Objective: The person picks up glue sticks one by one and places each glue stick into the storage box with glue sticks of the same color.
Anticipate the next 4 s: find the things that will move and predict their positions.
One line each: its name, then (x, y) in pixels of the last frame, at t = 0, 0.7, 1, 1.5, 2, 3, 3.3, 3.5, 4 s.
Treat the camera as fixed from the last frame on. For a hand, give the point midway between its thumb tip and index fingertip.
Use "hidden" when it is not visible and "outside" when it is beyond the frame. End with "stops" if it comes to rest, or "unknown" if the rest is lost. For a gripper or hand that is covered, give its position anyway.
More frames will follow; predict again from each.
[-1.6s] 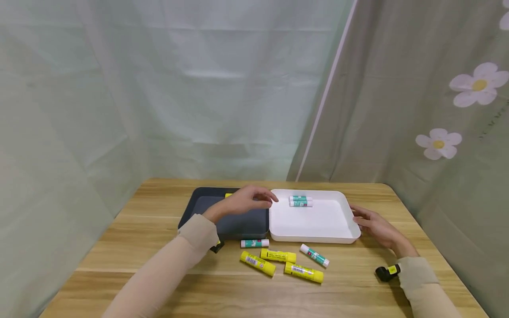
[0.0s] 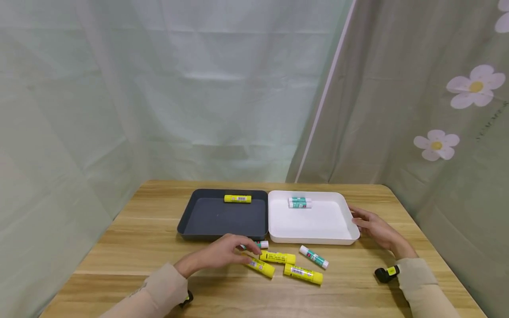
yellow glue stick: (258, 266) (258, 266) (258, 266) (258, 266) (256, 265) (248, 228) (244, 217) (241, 211) (235, 203)
left hand: (249, 260) (248, 266) (248, 268) (248, 269) (246, 267) (237, 230) (233, 219) (230, 212) (225, 205)

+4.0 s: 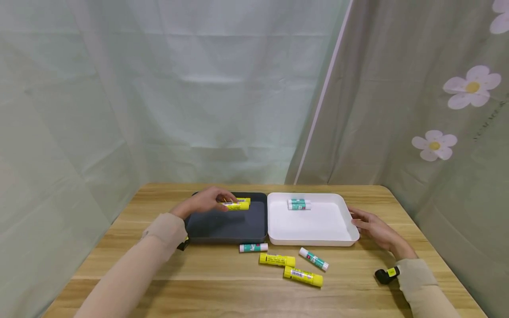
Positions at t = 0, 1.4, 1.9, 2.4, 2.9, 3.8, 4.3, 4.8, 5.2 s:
left hand: (224, 207) (229, 204) (228, 204) (226, 206) (225, 205) (237, 202) (242, 208) (254, 221) (263, 232)

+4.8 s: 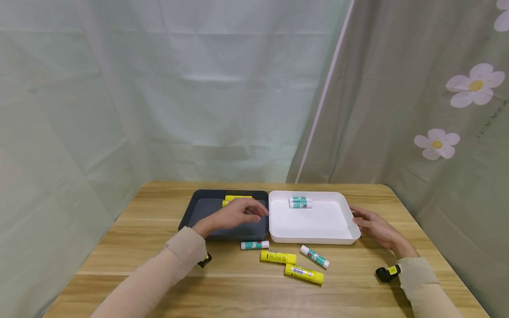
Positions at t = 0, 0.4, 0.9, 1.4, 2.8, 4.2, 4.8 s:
left hand: (256, 219) (264, 230) (265, 244) (267, 253) (269, 259) (269, 258) (268, 255)

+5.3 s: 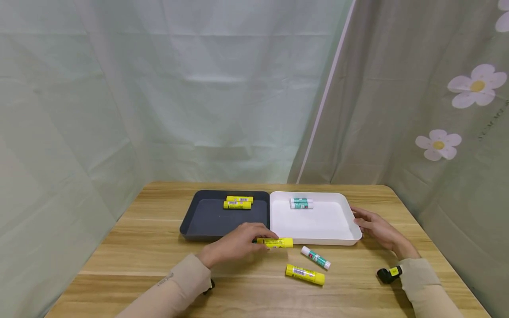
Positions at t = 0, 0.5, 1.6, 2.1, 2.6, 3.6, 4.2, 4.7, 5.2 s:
yellow glue stick: (275, 243) (270, 233) (244, 204) (238, 201) (238, 202) (240, 208) stops
left hand: (265, 245) (259, 236) (232, 206) (224, 205) (227, 203) (229, 208) (229, 210) (230, 211) (233, 205)

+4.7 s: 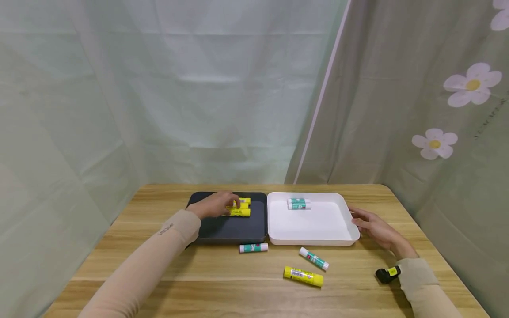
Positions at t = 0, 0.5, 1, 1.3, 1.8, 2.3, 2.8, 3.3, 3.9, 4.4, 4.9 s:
white and green glue stick: (254, 247) (254, 247) (254, 247) (254, 247) (254, 247) (254, 247) (254, 248) (254, 250) (257, 262) (257, 261) (262, 252)
left hand: (227, 213) (231, 206) (238, 208) (242, 215) (244, 228) (245, 240) (248, 252) (249, 256) (250, 265) (250, 263) (255, 254)

